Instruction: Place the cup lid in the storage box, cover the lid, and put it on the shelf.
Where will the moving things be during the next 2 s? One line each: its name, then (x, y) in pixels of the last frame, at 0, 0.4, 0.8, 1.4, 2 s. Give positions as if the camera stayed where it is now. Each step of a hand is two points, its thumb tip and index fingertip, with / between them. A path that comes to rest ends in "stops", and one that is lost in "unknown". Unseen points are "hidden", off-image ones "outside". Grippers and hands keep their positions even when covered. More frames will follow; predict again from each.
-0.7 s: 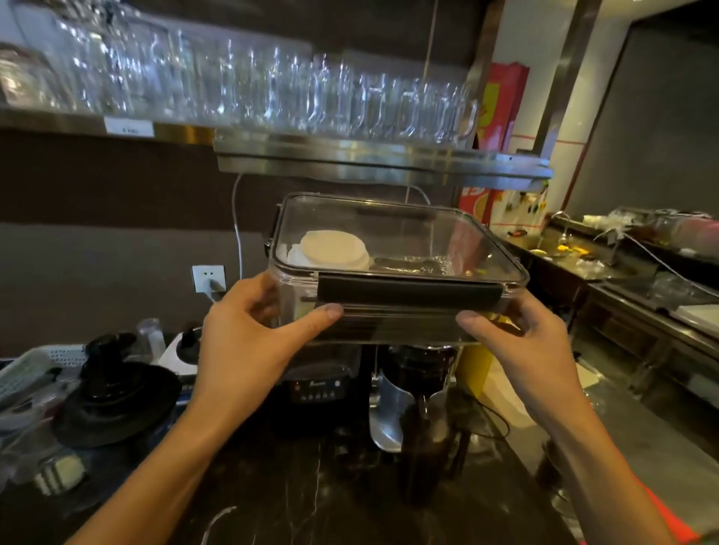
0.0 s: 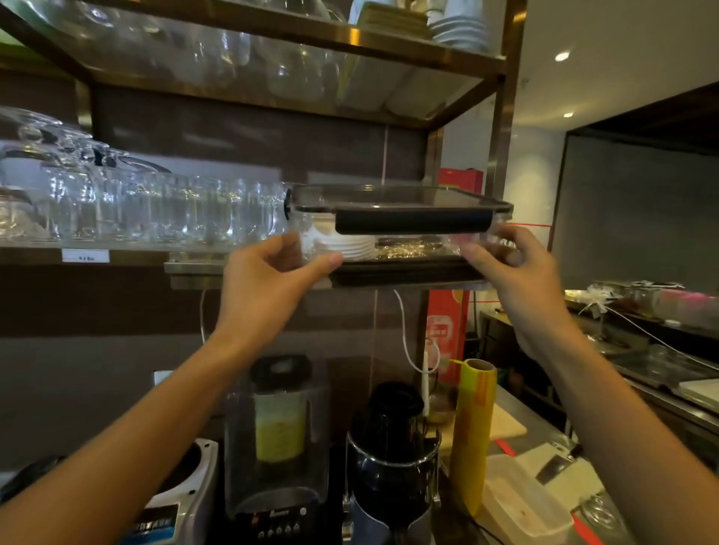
clear plastic storage box with black latches: (395, 236) (398, 220) (397, 226) (393, 228) (391, 228)
left hand: (337, 255)/(312, 232) (355, 220)/(327, 223) (357, 229)/(329, 222) (359, 237)/(331, 220) (353, 247)/(328, 222)
right hand: (467, 242)/(477, 223) (460, 226)/(455, 213) (453, 236)/(451, 224) (446, 234)/(450, 228) (443, 236)/(444, 236)

